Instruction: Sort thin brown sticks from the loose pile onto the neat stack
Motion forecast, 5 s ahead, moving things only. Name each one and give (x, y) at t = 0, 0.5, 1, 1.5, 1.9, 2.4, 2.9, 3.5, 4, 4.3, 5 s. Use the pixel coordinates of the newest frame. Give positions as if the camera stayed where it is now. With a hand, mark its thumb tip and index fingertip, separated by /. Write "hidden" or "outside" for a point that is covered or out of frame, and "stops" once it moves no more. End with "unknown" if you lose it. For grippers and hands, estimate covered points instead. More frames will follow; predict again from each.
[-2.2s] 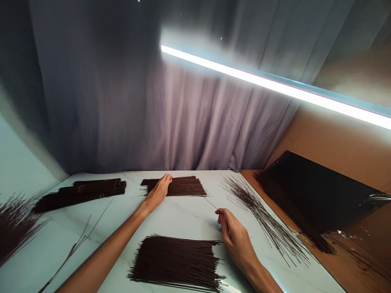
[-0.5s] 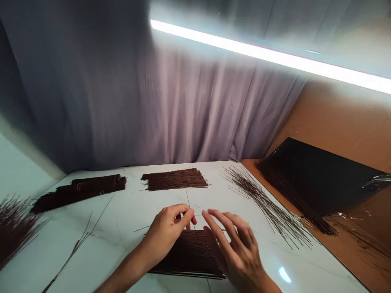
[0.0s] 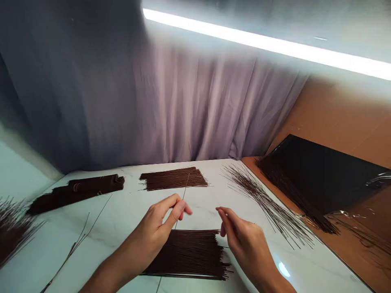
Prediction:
thin brown stick: (176, 225) (171, 204) (170, 204) (172, 206) (176, 205) (177, 206) (180, 208) (179, 209) stops
thin brown stick: (189, 213) (186, 198) (183, 203) (184, 203) (184, 203) (185, 207) (185, 207) stops
left hand: (185, 203)/(185, 223) (180, 194)/(179, 207) (180, 194)/(179, 208) (183, 195)/(181, 207) (184, 197)/(181, 213) (185, 199)/(182, 212) (188, 202)/(183, 215) (187, 201)/(182, 216) (187, 202)/(183, 219) (187, 201)/(185, 217) (187, 201)/(182, 220)
right hand: (221, 216)/(216, 216) (211, 232)/(203, 229) (206, 234)/(201, 237) (208, 235)/(200, 234) (207, 237)/(200, 233) (206, 237)/(199, 234) (206, 238)/(198, 237) (205, 237)/(197, 238) (204, 238)/(197, 239) (204, 236)/(199, 242) (203, 237)/(198, 246)

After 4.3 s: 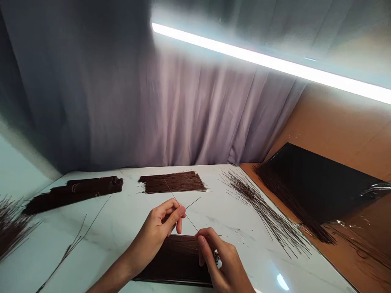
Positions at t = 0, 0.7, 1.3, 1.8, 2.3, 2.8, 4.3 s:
thin brown stick: (178, 214) (178, 216) (180, 220) (185, 235) (189, 237) (192, 238) (183, 232)
thin brown stick: (185, 214) (185, 214) (187, 217) (189, 222) (194, 231) (195, 237) (189, 219)
left hand: (187, 205)/(183, 221) (186, 205)/(181, 224) (189, 209)/(185, 226) (196, 226)/(191, 245) (200, 232)/(193, 252) (202, 243)/(195, 257) (193, 219)/(193, 236)
right hand: (202, 242)/(196, 248) (201, 242)/(196, 251) (202, 244)/(195, 252) (203, 234)/(197, 249) (213, 258)/(204, 266) (215, 232)/(211, 244) (203, 237)/(207, 253)

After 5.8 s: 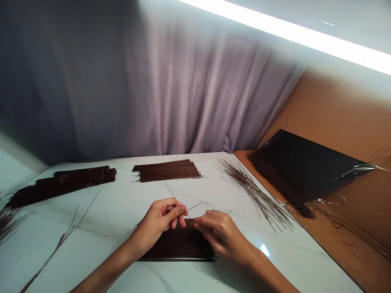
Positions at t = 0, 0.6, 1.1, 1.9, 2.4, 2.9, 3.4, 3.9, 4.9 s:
thin brown stick: (180, 216) (179, 219) (182, 218) (187, 217) (184, 206) (178, 181) hidden hidden hidden
thin brown stick: (181, 208) (177, 214) (184, 211) (191, 219) (180, 204) (180, 203) hidden hidden hidden
left hand: (190, 205)/(187, 219) (189, 216)/(183, 222) (197, 234)/(190, 239) (195, 221)/(186, 227) (187, 204)/(183, 212) (177, 188)/(181, 204) (177, 208)/(178, 204) (163, 178)/(167, 174) (168, 200)/(170, 209)
right hand: (197, 225)/(194, 232) (216, 214)/(209, 223) (207, 216)/(186, 208) (225, 197)/(220, 188) (219, 198)/(217, 198) (191, 223)/(180, 239) (228, 192)/(227, 196) (210, 211)/(208, 200) (243, 186)/(242, 190)

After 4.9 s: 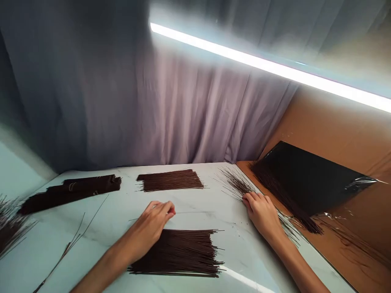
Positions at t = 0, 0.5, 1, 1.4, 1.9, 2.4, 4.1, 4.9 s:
thin brown stick: (171, 213) (168, 220) (168, 222) (158, 215) (167, 223) (176, 237) (167, 221) (166, 222)
thin brown stick: hidden hidden hidden hidden (184, 215) (181, 237) (175, 216) (172, 213)
left hand: (171, 210)/(173, 220) (167, 219)/(169, 227) (167, 221)/(168, 230) (158, 214)/(161, 220) (174, 216)/(177, 228) (187, 224)/(184, 249) (177, 211)/(174, 222) (175, 212)/(172, 226)
right hand: (246, 198)/(245, 202) (205, 234)/(203, 229) (191, 245)/(192, 253) (205, 234)/(205, 246) (205, 230)/(204, 239) (208, 242)/(191, 230) (194, 246)/(190, 242) (192, 248)/(188, 245)

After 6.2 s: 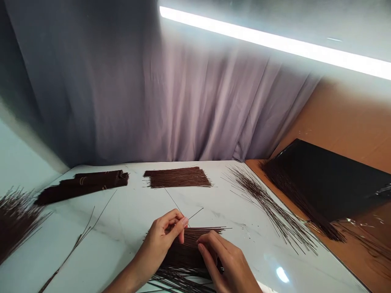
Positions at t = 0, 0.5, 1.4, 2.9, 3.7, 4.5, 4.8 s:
thin brown stick: (180, 225) (172, 214) (182, 226) (184, 228) (184, 229) (192, 243) (191, 235)
thin brown stick: (184, 217) (176, 208) (185, 217) (185, 217) (186, 219) (196, 233) (190, 226)
left hand: (189, 216)/(185, 231) (180, 205)/(176, 220) (191, 217)/(186, 233) (190, 217)/(187, 237) (191, 220)/(188, 238) (201, 238)/(194, 261) (197, 228)/(191, 248)
right hand: (204, 245)/(199, 249) (199, 268)/(198, 225) (201, 246)/(198, 252) (204, 247)/(202, 257) (205, 247)/(203, 257) (217, 249)/(212, 257) (205, 244)/(206, 257)

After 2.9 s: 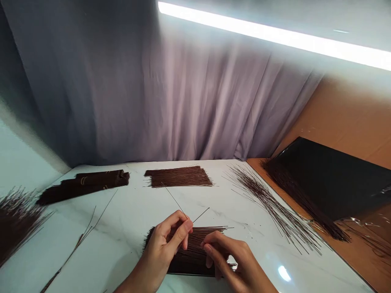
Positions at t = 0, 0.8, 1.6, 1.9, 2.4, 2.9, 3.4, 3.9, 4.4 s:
thin brown stick: (185, 229) (185, 230) (194, 243) (192, 235) (185, 230) (188, 235) (193, 252) (188, 240) (185, 230)
thin brown stick: (186, 217) (187, 219) (197, 234) (192, 226) (187, 222) (188, 225) (195, 241) (188, 232) (185, 225)
left hand: (192, 218)/(188, 238) (193, 220)/(189, 238) (202, 239)/(196, 262) (198, 229)/(193, 249) (195, 222)/(190, 240) (194, 222)/(193, 243) (200, 248)/(192, 273) (196, 233)/(192, 254) (194, 229)/(189, 237)
right hand: (205, 248)/(204, 257) (206, 248)/(205, 258) (219, 250)/(214, 257) (207, 244)/(207, 258) (215, 247)/(211, 255) (213, 242)/(211, 252) (222, 245)/(215, 253) (215, 247)/(210, 262) (223, 231)/(222, 241)

